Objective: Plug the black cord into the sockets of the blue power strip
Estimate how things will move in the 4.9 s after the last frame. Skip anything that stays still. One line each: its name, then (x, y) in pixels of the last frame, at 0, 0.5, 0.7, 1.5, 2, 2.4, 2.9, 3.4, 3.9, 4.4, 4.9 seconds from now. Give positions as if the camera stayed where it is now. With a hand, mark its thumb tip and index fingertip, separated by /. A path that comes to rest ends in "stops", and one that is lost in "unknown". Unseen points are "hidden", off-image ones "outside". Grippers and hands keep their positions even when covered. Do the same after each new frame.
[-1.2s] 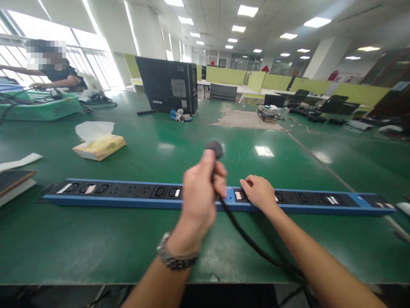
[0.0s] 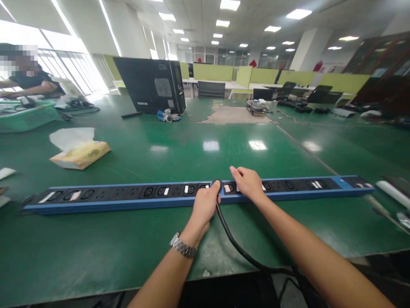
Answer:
black power cord with plug: (236, 245) (241, 241) (245, 240) (300, 227) (289, 233) (351, 228) (345, 233) (389, 226) (395, 234) (351, 229) (350, 234)
left hand: (220, 181)/(219, 202) (225, 184)/(225, 205) (230, 188)/(226, 206) (214, 183)/(209, 183) stops
right hand: (231, 167)/(235, 180) (233, 165)/(235, 177) (228, 173)/(232, 184) (257, 178)/(258, 190) (252, 181)/(253, 182) (302, 171)/(305, 174) (306, 172)/(307, 174) (333, 175)/(336, 177) (329, 176)/(334, 178) (301, 174)/(307, 180) (298, 177)/(306, 182)

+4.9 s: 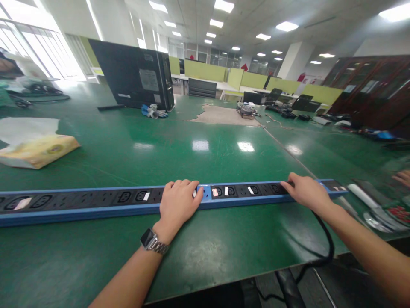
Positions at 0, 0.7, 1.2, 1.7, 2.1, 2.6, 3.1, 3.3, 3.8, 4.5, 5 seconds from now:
black power cord with plug: (329, 237) (278, 233) (279, 234) (276, 228) (244, 238) (218, 253) (224, 250) (176, 258) (174, 273) (220, 248) (215, 254)
left hand: (202, 188)/(199, 187) (202, 187)/(198, 186) (202, 188)/(198, 187) (201, 184)/(203, 188) (222, 210)/(229, 217) (207, 209)/(213, 223) (211, 181)/(221, 196) (148, 176)/(158, 196) (157, 190)/(158, 212) (207, 186)/(203, 212) (206, 187)/(196, 209)
right hand: (283, 181)/(290, 186) (244, 178)/(252, 182) (241, 181)/(249, 185) (238, 173)/(246, 178) (203, 181)/(209, 185) (200, 184)/(207, 184) (215, 176)/(218, 183) stops

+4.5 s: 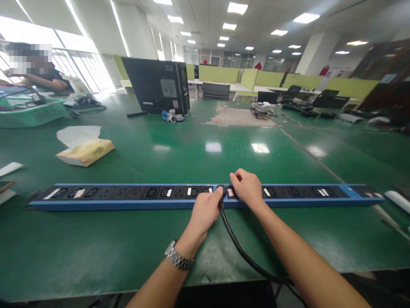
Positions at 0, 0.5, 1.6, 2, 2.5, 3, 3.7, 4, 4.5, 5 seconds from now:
black power cord with plug: (237, 245) (233, 250) (275, 240) (309, 239) (295, 242) (349, 241) (409, 238) (401, 246) (402, 250) outside
left hand: (224, 184)/(220, 209) (222, 186)/(214, 206) (206, 183)/(204, 185) (206, 183)/(204, 185) (205, 183)/(204, 185) (206, 183)/(204, 186) (206, 183)/(204, 185) (206, 183)/(204, 185) (215, 202)/(204, 183) (214, 207)/(203, 186)
right hand: (233, 174)/(235, 181) (232, 174)/(235, 181) (232, 166)/(237, 162) (262, 186)/(264, 187) (259, 184)/(261, 187) (311, 184)/(312, 186) (362, 174)/(358, 172) (349, 187)/(346, 186) (350, 188)/(347, 185) (371, 171)/(367, 166)

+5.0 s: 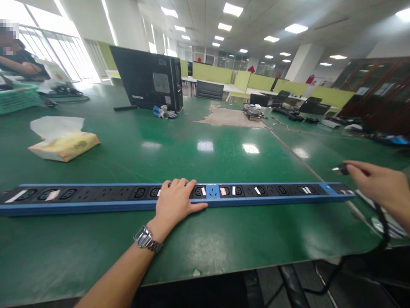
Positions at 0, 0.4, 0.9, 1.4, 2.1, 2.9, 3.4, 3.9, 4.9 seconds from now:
black power cord with plug: (384, 227) (333, 234) (300, 237) (276, 233) (247, 232) (240, 237) (180, 265) (186, 265) (232, 244)
left hand: (206, 204)/(195, 184) (206, 204)/(195, 185) (206, 204)/(195, 185) (206, 205)/(195, 186) (206, 205)/(195, 185) (227, 188)/(234, 200) (162, 190)/(164, 211) (169, 190)/(172, 214) (198, 183)/(196, 181)
right hand: (343, 170)/(340, 166) (292, 187)/(291, 184) (269, 181)/(266, 182) (250, 188)/(249, 190) (214, 182)/(214, 187) (218, 178)/(223, 186) (219, 179)/(223, 187) (220, 179)/(223, 188) (203, 193)/(219, 197)

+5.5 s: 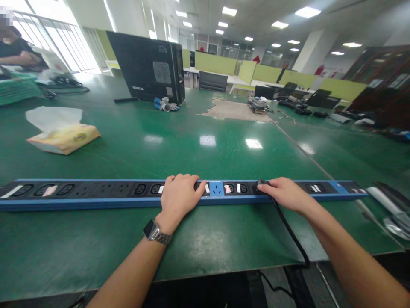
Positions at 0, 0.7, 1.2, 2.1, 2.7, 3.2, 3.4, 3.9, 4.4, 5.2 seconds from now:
black power cord with plug: (291, 234) (283, 235) (354, 236) (389, 244) (386, 240) (404, 230) (359, 241) (345, 237) (292, 234) (256, 240)
right hand: (258, 186)/(272, 199) (255, 187)/(269, 198) (308, 181)/(312, 195) (344, 186)/(350, 197) (331, 186)/(336, 195) (339, 176)/(340, 188) (305, 182)/(309, 193) (305, 185)/(315, 199) (258, 183)/(270, 201) (215, 184)/(227, 200)

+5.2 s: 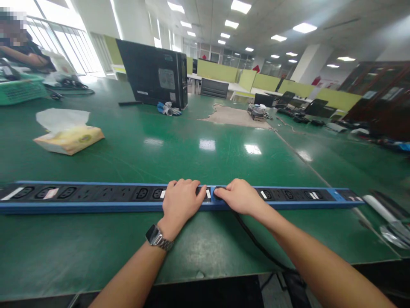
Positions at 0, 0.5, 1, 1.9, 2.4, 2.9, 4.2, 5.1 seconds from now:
black power cord with plug: (256, 243) (242, 245) (250, 243) (189, 263) (234, 248) (237, 247) (294, 241) (334, 247)
left hand: (205, 186)/(199, 189) (201, 187)/(200, 189) (224, 176)/(234, 193) (175, 192)/(173, 213) (220, 188)/(213, 212) (223, 191)/(214, 213) (204, 190)/(205, 184) (203, 190)/(204, 183)

